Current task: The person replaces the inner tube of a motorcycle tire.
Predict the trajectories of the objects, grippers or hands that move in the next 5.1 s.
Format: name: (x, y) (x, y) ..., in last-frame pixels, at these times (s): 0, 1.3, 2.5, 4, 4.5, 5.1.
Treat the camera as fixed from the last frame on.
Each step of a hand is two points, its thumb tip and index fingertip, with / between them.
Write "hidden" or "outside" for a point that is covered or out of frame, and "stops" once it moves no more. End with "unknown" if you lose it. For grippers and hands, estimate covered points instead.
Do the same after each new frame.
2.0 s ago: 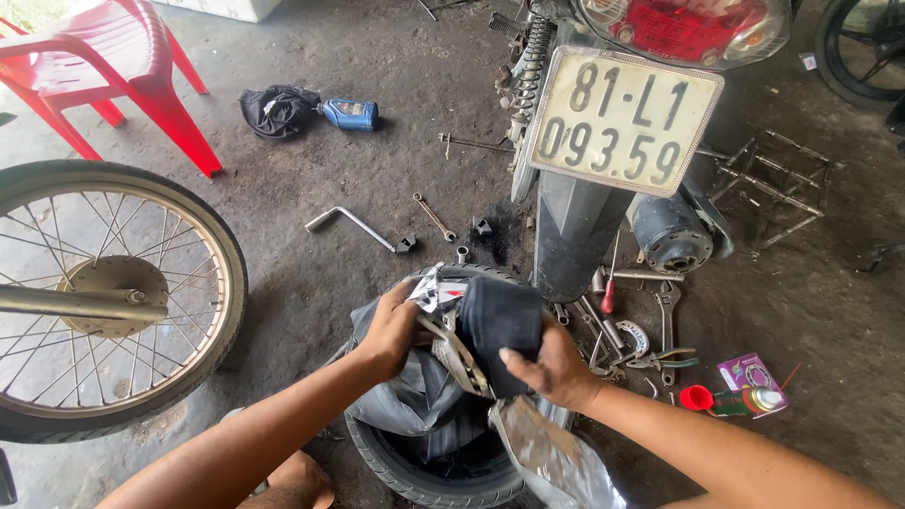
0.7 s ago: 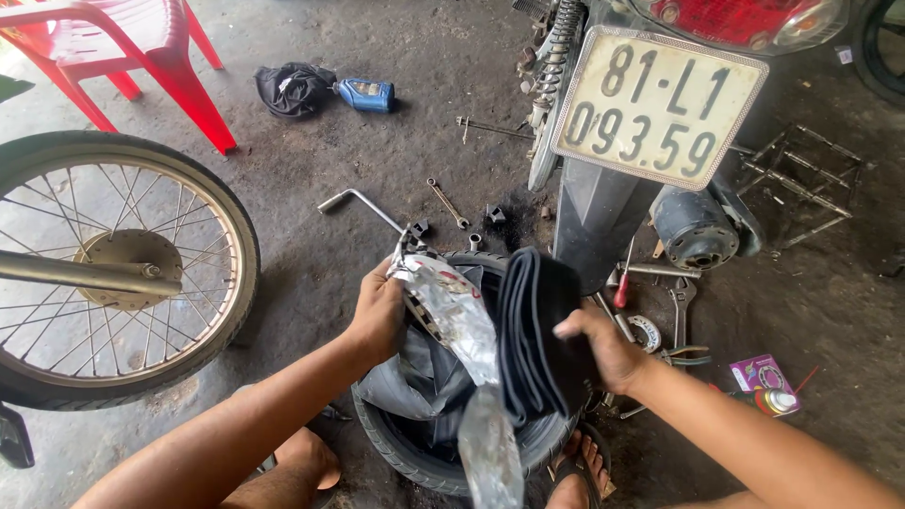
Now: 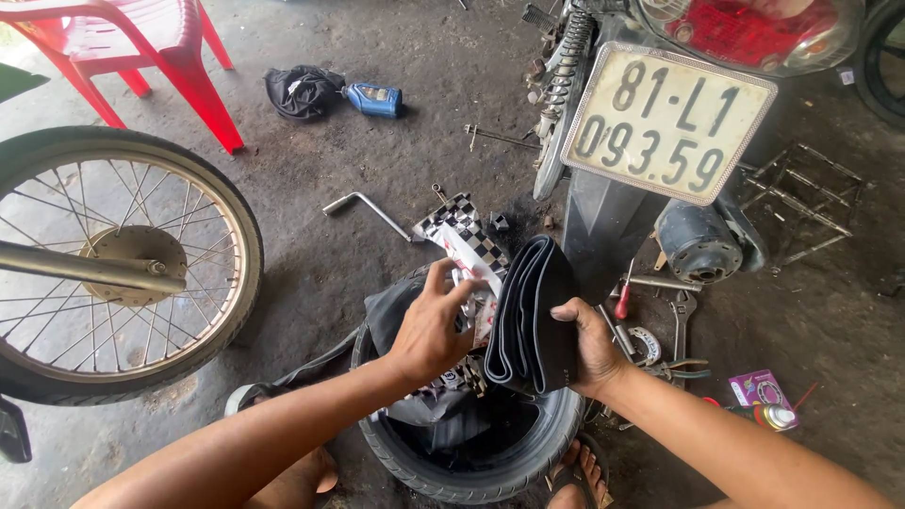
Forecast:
new black rubber inner tube: (532, 317) (515, 334) (534, 328) (539, 342) (519, 348) (518, 341)
checkered foil wrapper: (464, 269) (438, 300) (474, 289) (461, 305) (462, 295) (461, 275)
left hand: (476, 328)/(475, 286) (476, 326)/(475, 292) (486, 350)/(498, 248) (455, 319)/(461, 264) (470, 334)/(468, 252) (473, 323)/(480, 271)
right hand: (557, 309)/(524, 311) (540, 320)/(526, 331) (556, 312)/(527, 313) (565, 334)/(556, 330) (543, 332)/(539, 338) (544, 325)/(542, 333)

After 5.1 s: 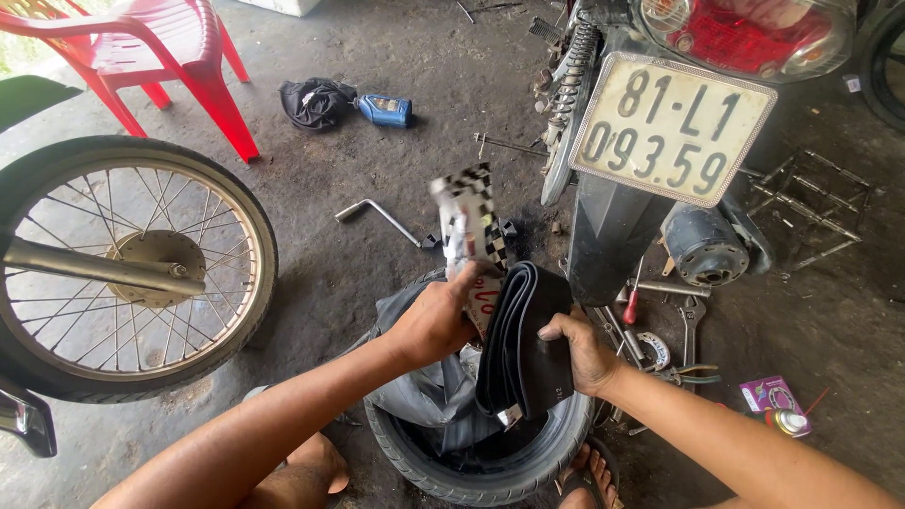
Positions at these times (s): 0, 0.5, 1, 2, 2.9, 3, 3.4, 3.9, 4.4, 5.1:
new black rubber inner tube: (525, 341) (527, 346) (522, 350) (535, 343) (473, 325) (480, 301) (497, 315) (506, 295) (414, 284) (461, 387)
checkered foil wrapper: (472, 269) (443, 304) (465, 326) (263, 247) (335, 298) stops
left hand: (481, 321)/(489, 269) (462, 297)/(467, 257) (467, 335)/(482, 257) (311, 260)/(286, 246) (493, 266)/(489, 255) (490, 246)/(486, 240) (507, 255)/(527, 246) (424, 439)/(457, 446) (339, 430)/(406, 405) (461, 277)/(524, 289)
right hand: (550, 325)/(549, 333) (548, 326)/(546, 336) (541, 329)/(541, 336) (547, 326)/(543, 334) (548, 296)/(538, 302) (541, 323)/(526, 323) (512, 349)/(507, 341) (622, 292)/(639, 235) (578, 347)/(595, 297) (493, 346)/(500, 322)

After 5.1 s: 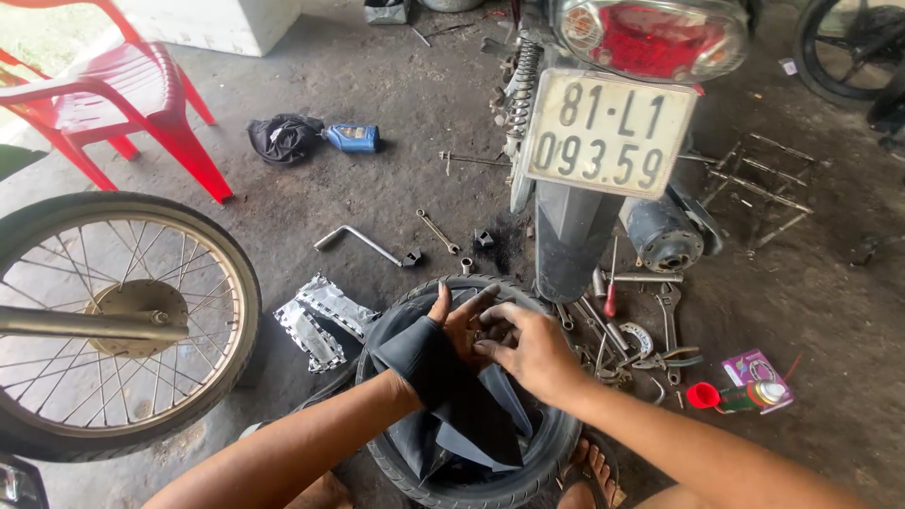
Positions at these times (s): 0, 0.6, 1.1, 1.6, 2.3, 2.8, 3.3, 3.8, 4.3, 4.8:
new black rubber inner tube: (450, 389) (445, 380) (445, 383) (446, 385) (448, 383) (444, 395) (477, 385) stops
small metal valve nuts: hidden (491, 320) (486, 322) (492, 339) (499, 357) (509, 326) (506, 327) (503, 328) (502, 324) hidden
left hand: (441, 283)/(504, 290) (480, 337)/(480, 333) (477, 329)/(482, 331) (483, 337)/(483, 325) (487, 342)/(485, 335) (499, 396)/(494, 367) (472, 285)/(519, 276) (473, 306)/(505, 290) (479, 304)/(496, 297) (498, 321)/(494, 295)
right hand: (477, 346)/(482, 323) (489, 328)/(500, 327) (490, 332)/(499, 326) (498, 332)/(494, 333) (492, 334)/(492, 343) (506, 297)/(503, 307) (515, 306)/(507, 295) (509, 328)/(516, 315) (508, 328)/(512, 320) (516, 317)/(521, 309)

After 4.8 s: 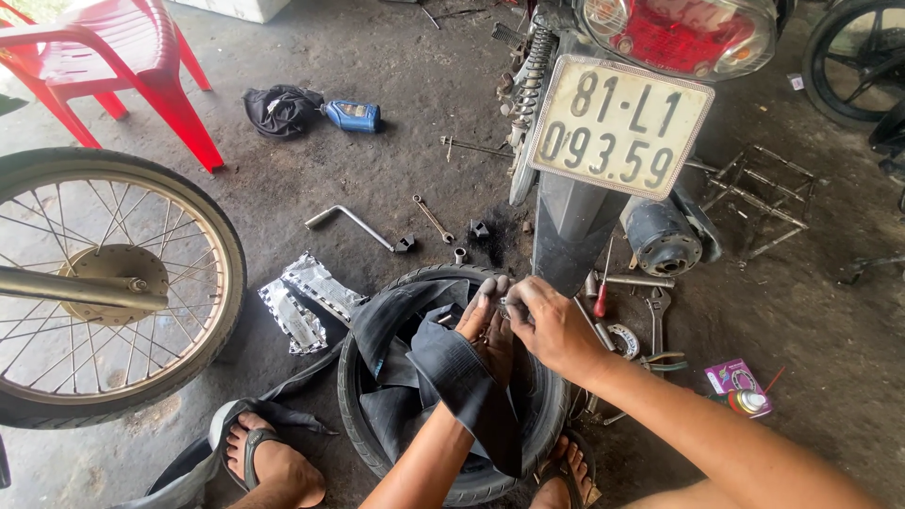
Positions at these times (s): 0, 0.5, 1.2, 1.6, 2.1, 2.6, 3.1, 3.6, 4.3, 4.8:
new black rubber inner tube: (464, 382) (468, 386) (467, 383) (460, 390) (458, 395) (456, 380) (482, 349) (496, 349) (520, 373) (526, 373)
left hand: (488, 313)/(485, 286) (490, 311)/(490, 280) (488, 303)/(489, 286) (461, 300)/(480, 284) (440, 294)/(507, 275) (433, 294)/(454, 304) (446, 302)/(457, 318) (402, 305)/(423, 303) (454, 323)/(478, 322) (473, 325)/(502, 327)
right hand: (507, 309)/(512, 302) (506, 295)/(508, 286) (505, 305)/(511, 296) (523, 312)/(531, 310) (504, 331)/(495, 314) (497, 346)/(505, 352) (510, 303)/(516, 294) (572, 319)/(574, 306) (522, 317)/(530, 312) (513, 316)/(516, 312)

